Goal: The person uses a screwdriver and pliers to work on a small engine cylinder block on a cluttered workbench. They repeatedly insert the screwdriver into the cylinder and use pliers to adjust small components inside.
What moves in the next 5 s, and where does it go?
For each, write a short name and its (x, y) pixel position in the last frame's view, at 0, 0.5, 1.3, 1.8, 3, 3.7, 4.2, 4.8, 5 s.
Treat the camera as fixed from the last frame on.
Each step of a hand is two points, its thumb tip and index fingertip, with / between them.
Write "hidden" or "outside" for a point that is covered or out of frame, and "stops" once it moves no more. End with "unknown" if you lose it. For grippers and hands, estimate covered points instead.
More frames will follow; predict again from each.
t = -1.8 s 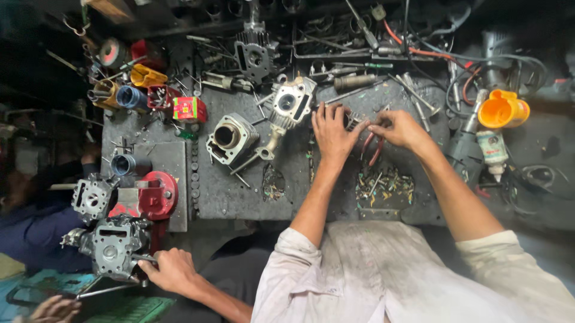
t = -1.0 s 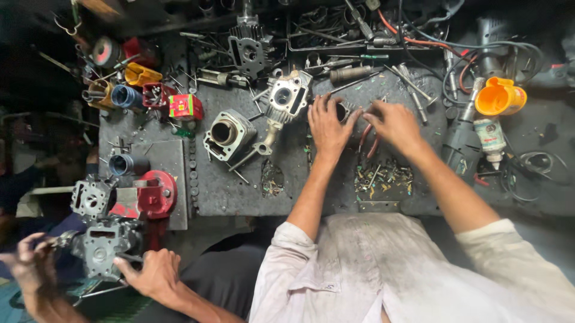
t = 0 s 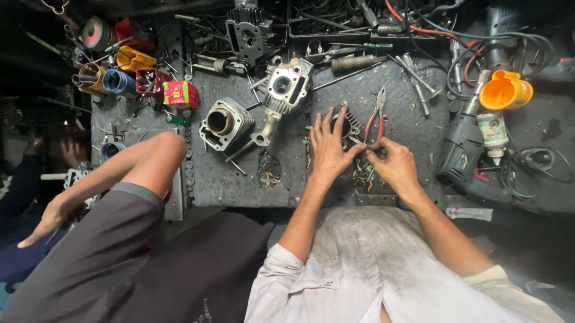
small dark finned cylinder block: (341, 126) (340, 128) (343, 129) (341, 126) (339, 109) stops
thin flat metal screwdriver tool: (365, 146) (368, 151) (370, 152) (370, 147) (360, 129) (364, 115) (362, 119) (357, 113) (359, 115)
left hand: (367, 148)/(343, 109) (365, 149)/(346, 116) (364, 148)/(347, 119) (365, 143)/(345, 116) (363, 135)/(329, 95) (353, 136)/(333, 94) (350, 139)/(334, 94) stops
right hand: (368, 153)/(373, 149) (366, 156)/(371, 152) (361, 157)/(367, 156) (363, 155)/(367, 153) (363, 134)/(363, 127) (373, 118)/(369, 111) (371, 121)/(370, 113) (366, 117)/(366, 110) (365, 119)/(366, 110)

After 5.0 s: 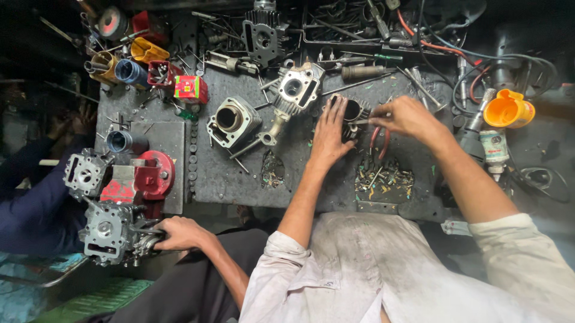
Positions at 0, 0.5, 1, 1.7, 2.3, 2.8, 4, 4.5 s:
small dark finned cylinder block: (349, 115) (352, 115) (353, 127) (354, 129) (352, 126) (353, 125) (338, 118) (344, 118)
thin flat metal screwdriver tool: (367, 121) (382, 137) (376, 141) (363, 151) (365, 160) (365, 155) (363, 139) (366, 133)
left hand: (354, 144)/(343, 99) (343, 142)/(352, 90) (371, 148)/(341, 109) (353, 162)/(346, 110) (368, 161)/(349, 115) (363, 160)/(351, 118) (343, 142)/(332, 111) (341, 144)/(343, 113)
right hand: (372, 126)/(373, 117) (392, 140)/(390, 135) (384, 147)/(386, 142) (364, 154)/(364, 150) (366, 157)/(369, 153) (367, 157)/(370, 153) (364, 143)/(368, 138) (364, 134)/(367, 131)

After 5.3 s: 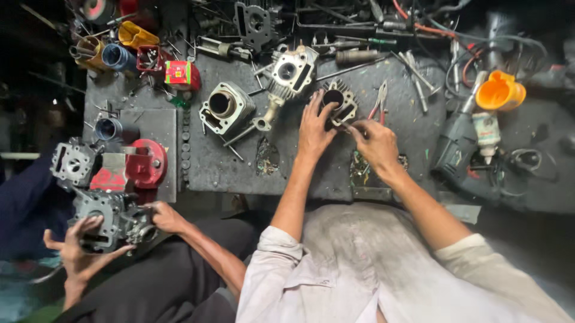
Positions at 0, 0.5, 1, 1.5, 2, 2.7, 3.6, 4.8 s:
thin flat metal screwdriver tool: (350, 127) (350, 130) (359, 126) (362, 125) (362, 121) (363, 117) (360, 136) (363, 129)
left hand: (337, 133)/(334, 106) (336, 133)/(335, 106) (338, 136)/(333, 108) (341, 137)/(327, 101) (341, 132)/(330, 103) (336, 139)/(330, 114) (354, 136)/(338, 99) (361, 127)/(346, 107)
right hand: (352, 134)/(356, 130) (357, 129)/(360, 122) (362, 124)/(365, 118) (358, 126)/(359, 120) (356, 127)/(357, 120) (363, 130)/(362, 124) (363, 142)/(363, 131) (361, 132)/(363, 126)

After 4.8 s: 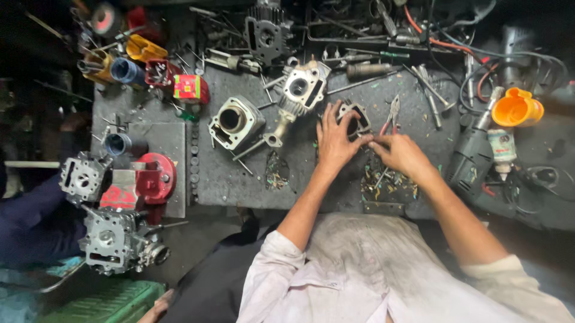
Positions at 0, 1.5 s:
small dark finned cylinder block: (351, 122) (373, 95)
thin flat metal screwdriver tool: (372, 139) (387, 116)
left hand: (370, 138)/(355, 118) (383, 88)/(381, 82)
right hand: (369, 142)/(371, 136) (385, 121)/(386, 118)

